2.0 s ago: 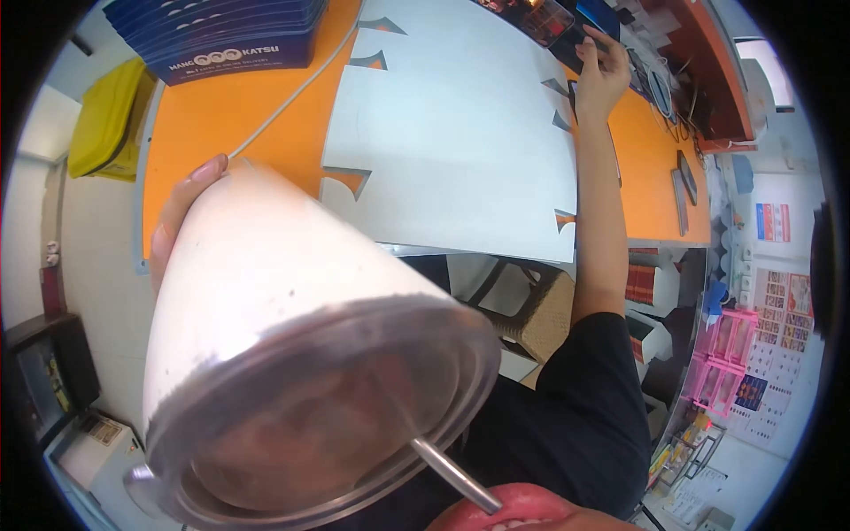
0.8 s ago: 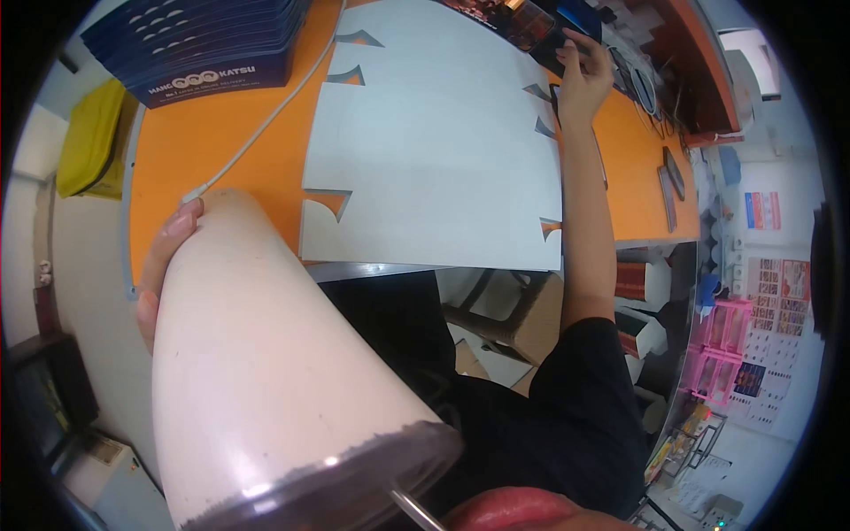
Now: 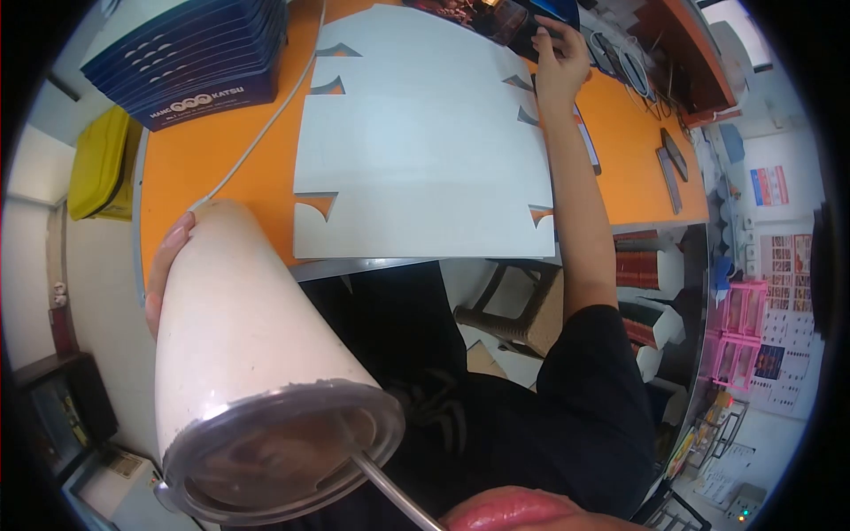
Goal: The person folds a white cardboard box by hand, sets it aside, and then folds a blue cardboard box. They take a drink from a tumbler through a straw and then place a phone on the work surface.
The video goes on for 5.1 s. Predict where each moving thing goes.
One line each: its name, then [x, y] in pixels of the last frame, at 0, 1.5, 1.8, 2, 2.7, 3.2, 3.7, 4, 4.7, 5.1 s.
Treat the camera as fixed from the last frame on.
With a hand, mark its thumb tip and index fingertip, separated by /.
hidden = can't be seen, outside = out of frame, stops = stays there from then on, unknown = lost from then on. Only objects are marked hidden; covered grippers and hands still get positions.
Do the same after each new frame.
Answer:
black smartphone playing a video: [494, 17] [465, 8] [437, 5] [437, 5] [437, 5] [473, 12] stops
left hand: [150, 282]/[162, 225] [154, 277]/[167, 222] [156, 275]/[167, 222] [157, 278]/[167, 225] [182, 293]/[168, 226] [153, 310]/[179, 230] [168, 296]/[161, 226] [167, 289]/[164, 225] unknown
right hand: [540, 30]/[539, 22] [491, 6]/outside [453, 17]/outside [437, 23]/outside [445, 4]/outside [515, 20]/[531, 3] stops

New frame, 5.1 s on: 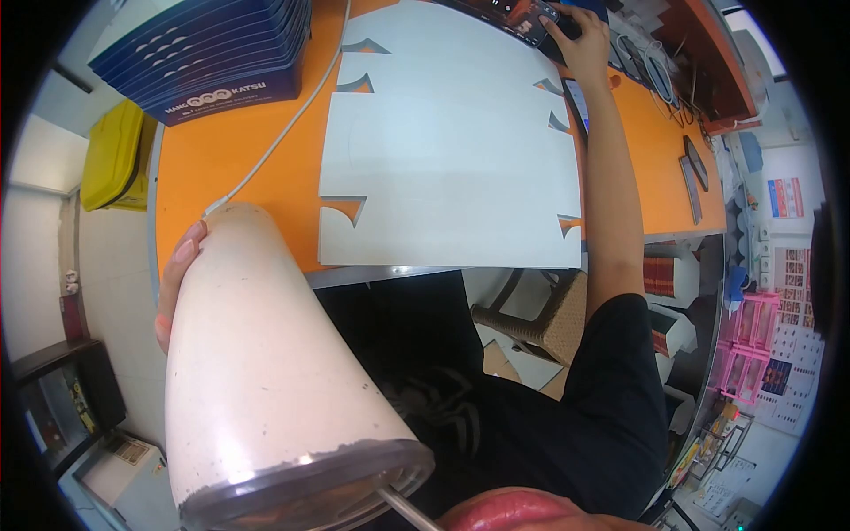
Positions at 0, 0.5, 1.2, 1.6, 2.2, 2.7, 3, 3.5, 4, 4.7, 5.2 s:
cream tumbler with clear lid and metal straw: hidden hidden [140, 241] [129, 339] [243, 319] [231, 307] [272, 273] [728, 113] [667, 104] [669, 97] [671, 97]
black smartphone playing a video: [509, 15] outside [493, 1] stops
right hand: [548, 19]/[557, 6] [497, 6]/outside [505, 15]/outside [517, 10]/outside [468, 20]/outside [390, 211]/[370, 29] [345, 495]/[138, 240] unknown

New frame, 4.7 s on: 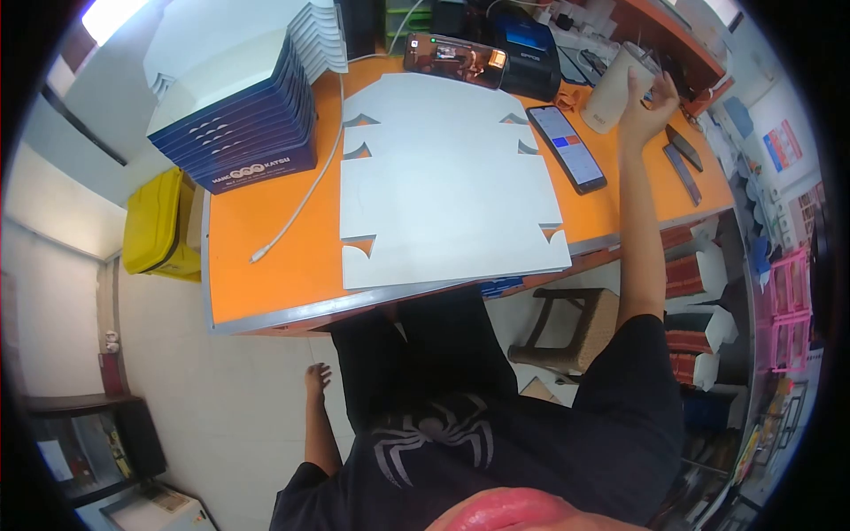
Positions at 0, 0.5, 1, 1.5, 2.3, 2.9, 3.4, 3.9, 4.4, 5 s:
left hand: [314, 359]/[320, 362] [334, 343]/[345, 349] [369, 342]/[336, 333] [379, 343]/[345, 326] [247, 41]/[244, 56] [167, 83]/[155, 88] [159, 84]/[164, 86] [164, 89]/[156, 99] [363, 167]/[371, 141] [449, 290]/[471, 255]
right hand: [632, 72]/[661, 77] [502, 355]/[508, 340] [441, 326]/[476, 288] [439, 315]/[473, 286] [725, 493]/[710, 485] unknown

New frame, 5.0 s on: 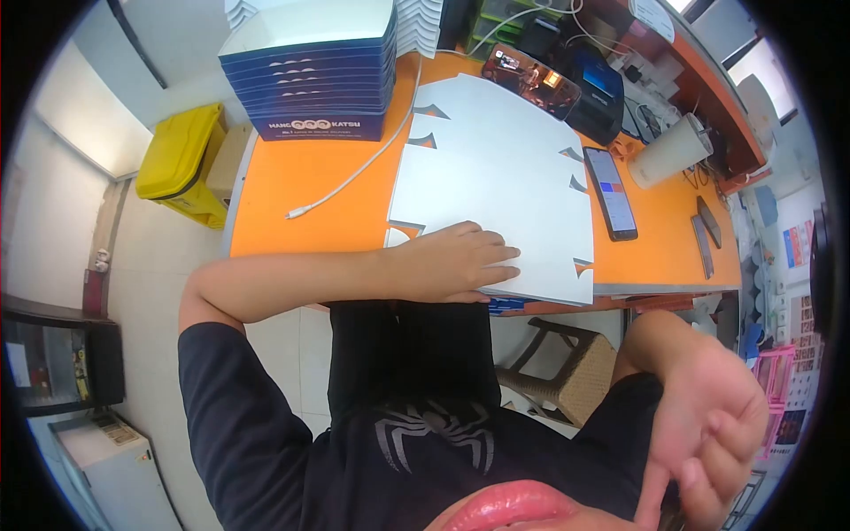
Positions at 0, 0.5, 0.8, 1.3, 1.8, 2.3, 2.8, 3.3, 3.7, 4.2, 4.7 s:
left hand: [483, 298]/[514, 271] [490, 297]/[513, 268] [532, 159]/[527, 110] [492, 57]/[474, 43] [491, 87]/[487, 27] [489, 86]/[504, 37] [491, 81]/[508, 38] [489, 76]/[510, 38] [486, 77]/[505, 39] stops
right hand: outside [562, 110]/[579, 62] [563, 122]/[583, 65] [575, 125]/[600, 104] [573, 130]/[596, 126] [571, 135]/[589, 132] [565, 138]/[582, 132] [562, 138]/[578, 131] stops

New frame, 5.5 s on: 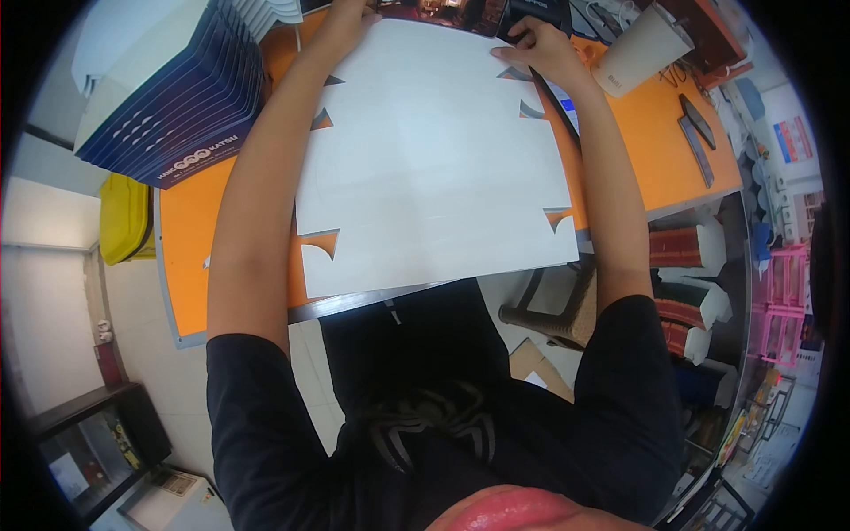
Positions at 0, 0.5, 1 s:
right hand: [494, 56]/[513, 37] [500, 47]/[522, 2] [502, 45]/outside

